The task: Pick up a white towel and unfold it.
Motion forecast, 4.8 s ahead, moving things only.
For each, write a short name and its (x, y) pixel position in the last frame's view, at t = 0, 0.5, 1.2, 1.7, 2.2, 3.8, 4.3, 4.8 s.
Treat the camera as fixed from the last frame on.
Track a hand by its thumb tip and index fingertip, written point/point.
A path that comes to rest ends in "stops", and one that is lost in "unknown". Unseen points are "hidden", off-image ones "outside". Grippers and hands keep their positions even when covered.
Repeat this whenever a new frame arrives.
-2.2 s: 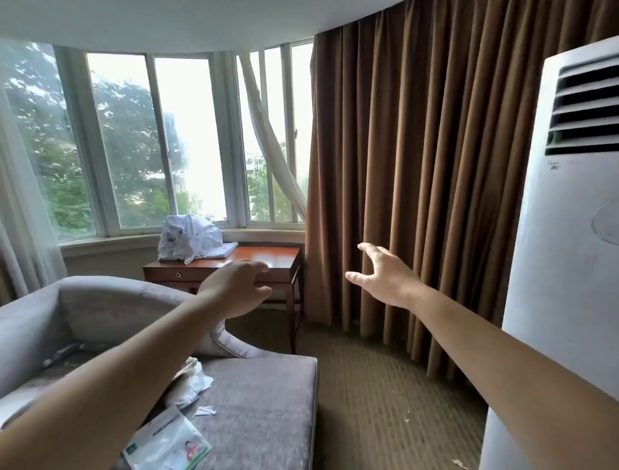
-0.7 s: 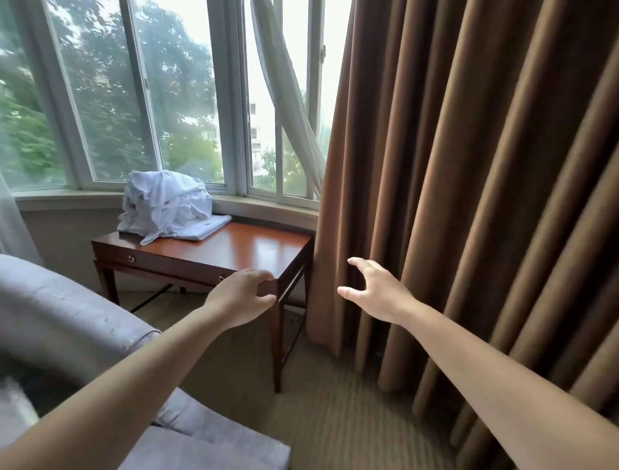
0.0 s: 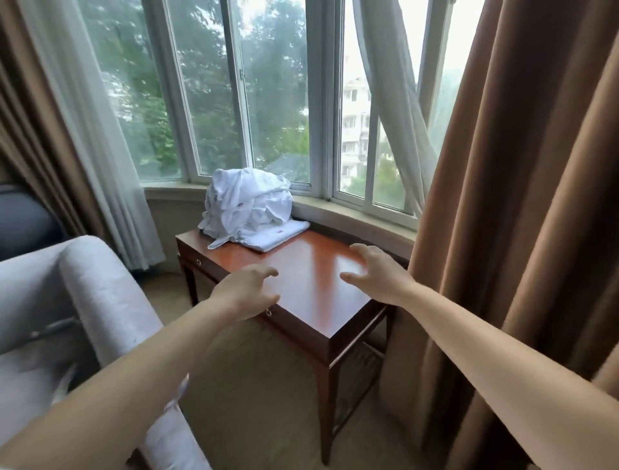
white towel with red flower logo: (235, 201) (235, 201) (235, 201) (235, 201) (233, 198) (299, 234) (306, 245) (320, 224)
left hand: (278, 291)/(278, 267) (261, 227)/(259, 214) (233, 196)/(234, 188) (223, 191)/(226, 187) (218, 185)/(224, 183) (283, 221)/(292, 222) (286, 209)/(289, 210) (284, 203)/(289, 203)
right hand: (340, 272)/(351, 240) (296, 217)/(302, 202) (252, 193)/(258, 184) (241, 192)/(249, 188) (230, 193)/(236, 194) (314, 179)/(308, 177) (332, 218)/(333, 220) (337, 207)/(340, 207)

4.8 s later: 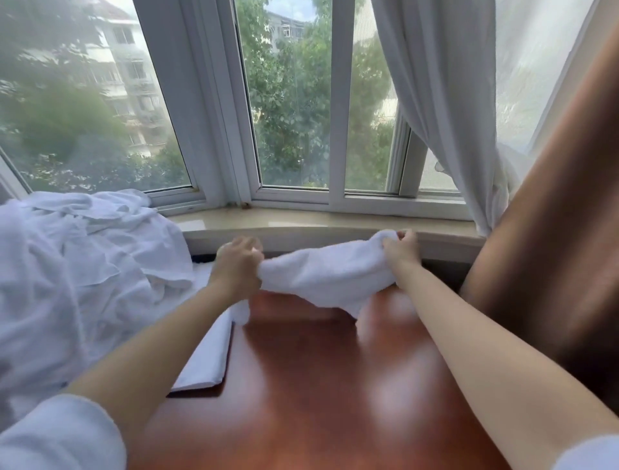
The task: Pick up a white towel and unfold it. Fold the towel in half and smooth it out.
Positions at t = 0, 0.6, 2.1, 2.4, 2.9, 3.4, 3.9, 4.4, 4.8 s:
white towel with red flower logo: (327, 273) (327, 400) (382, 368) (390, 369) (373, 367) (366, 344) (405, 379) (445, 378) (428, 385)
left hand: (250, 270)/(255, 263) (272, 394)/(283, 397) (375, 458)/outside (392, 424)/(386, 423) (389, 427)/(373, 451) (321, 387)/(322, 393) outside outside outside
right hand: (389, 238)/(391, 236) (404, 338)/(409, 345) (428, 319)/(421, 323) (423, 331)/(431, 333) (408, 338)/(397, 342) (394, 298)/(397, 294) (472, 355)/(468, 343) (486, 318)/(482, 301) (492, 354)/(480, 359)

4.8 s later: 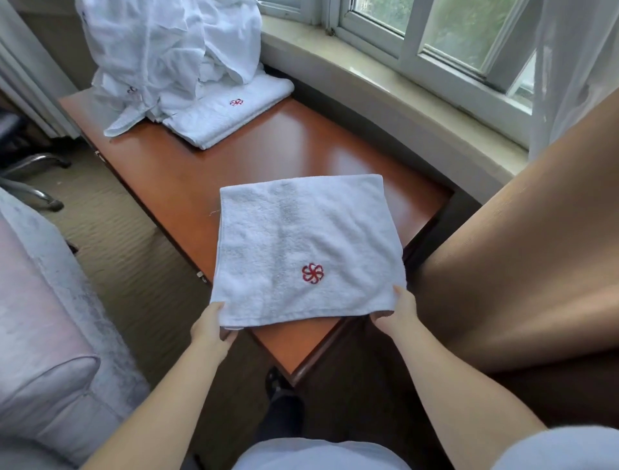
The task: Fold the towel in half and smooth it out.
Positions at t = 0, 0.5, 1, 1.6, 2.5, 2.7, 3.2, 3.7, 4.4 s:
white towel with red flower logo: (308, 250) (308, 244) (305, 238) (306, 208) (281, 220) (283, 220) (289, 225) (256, 216) (155, 138)
left hand: (228, 305)/(225, 305) (220, 289)/(214, 290) (215, 244)/(212, 250) (98, 95)/(96, 112) (192, 221)/(191, 222) (198, 247)/(198, 249) (210, 255)/(208, 258) (180, 189)/(185, 186) (95, 71)/(98, 68)
right hand: (386, 281)/(379, 281) (397, 262)/(396, 265) (395, 236)/(390, 229) (494, 75)/(495, 72) (363, 207)/(369, 204) (382, 219)/(377, 218) (376, 229)/(385, 229) (314, 179)/(315, 177) (181, 98)/(181, 96)

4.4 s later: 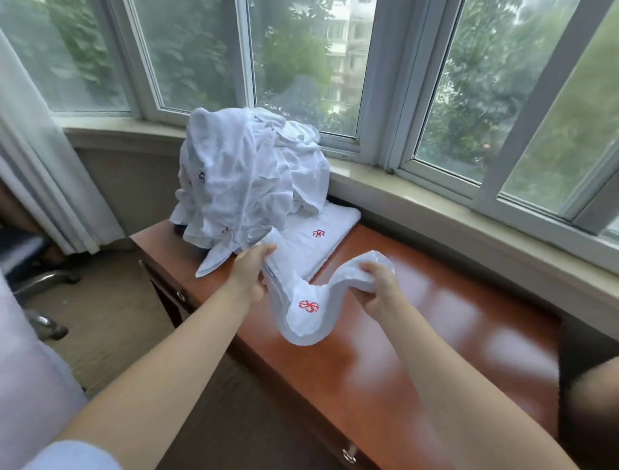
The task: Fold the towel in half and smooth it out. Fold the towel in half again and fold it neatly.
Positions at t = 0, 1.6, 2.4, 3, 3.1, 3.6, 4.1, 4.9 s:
white towel with red flower logo: (309, 300) (310, 194) (305, 236) (297, 227) (283, 227) stops
white towel with purple flower logo: (221, 155) (221, 155) (221, 155) (221, 155) (221, 155) (221, 155) (209, 125) (174, 70)
left hand: (277, 249)/(279, 245) (329, 145)/(333, 148) (302, 218)/(304, 226) (282, 196)/(293, 204) (277, 184)/(289, 191) (222, 126)/(237, 129) (215, 117)/(224, 116) (171, 103)/(197, 77)
right hand: (358, 268)/(362, 268) (319, 189)/(322, 192) (268, 252)/(275, 260) (283, 246)/(298, 264) (277, 232)/(287, 247) (227, 150)/(239, 153) (231, 133)/(228, 143) unknown

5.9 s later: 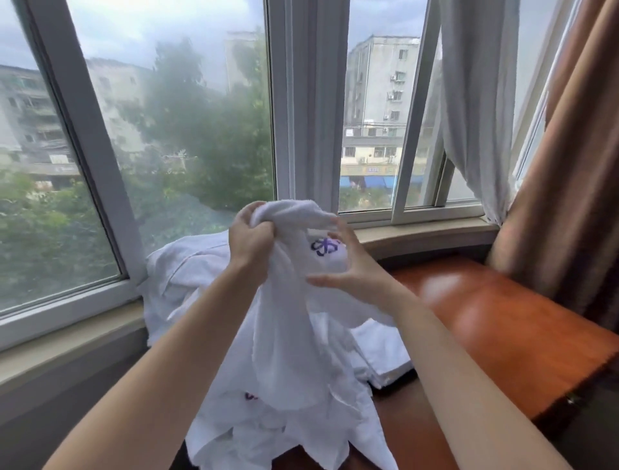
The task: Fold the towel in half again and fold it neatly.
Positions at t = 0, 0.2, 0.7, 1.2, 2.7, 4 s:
white towel with purple flower logo: (295, 291) (346, 283) (450, 322) (506, 325) (524, 295) (416, 303)
left hand: (266, 234)/(273, 208) (345, 223)/(343, 199) (455, 276)/(453, 274) (486, 268)/(488, 276) (531, 264)/(534, 264) (497, 308)/(489, 306)
right hand: (305, 282)/(323, 218) (352, 295)/(376, 232) (476, 293)/(472, 286) (527, 289)/(537, 292) (537, 252)/(537, 255) (460, 280)/(454, 278)

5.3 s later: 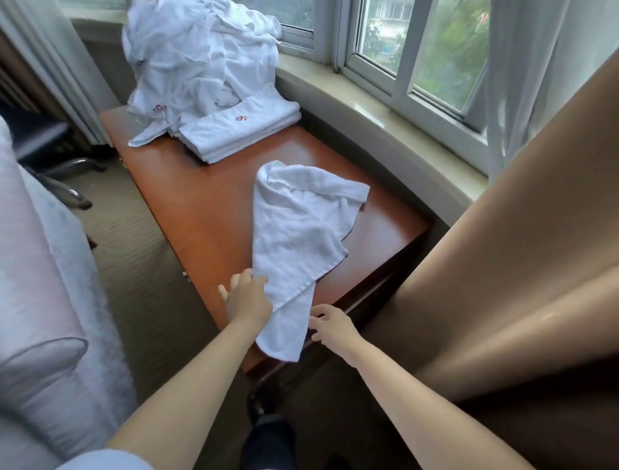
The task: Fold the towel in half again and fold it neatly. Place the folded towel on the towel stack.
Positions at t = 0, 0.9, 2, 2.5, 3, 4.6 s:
white towel with purple flower logo: (295, 237) (296, 224) (302, 266) (294, 249) (294, 239) (281, 250)
left hand: (255, 294)/(266, 278) (328, 270)/(332, 249) (240, 306)/(233, 304) (234, 301)/(227, 294) (280, 215)/(268, 213) (221, 240)/(229, 230)
right hand: (308, 316)/(307, 310) (311, 306)/(305, 306) (359, 288)/(359, 283) (355, 286)/(360, 278) (335, 235)/(334, 237) (326, 251)/(352, 265)

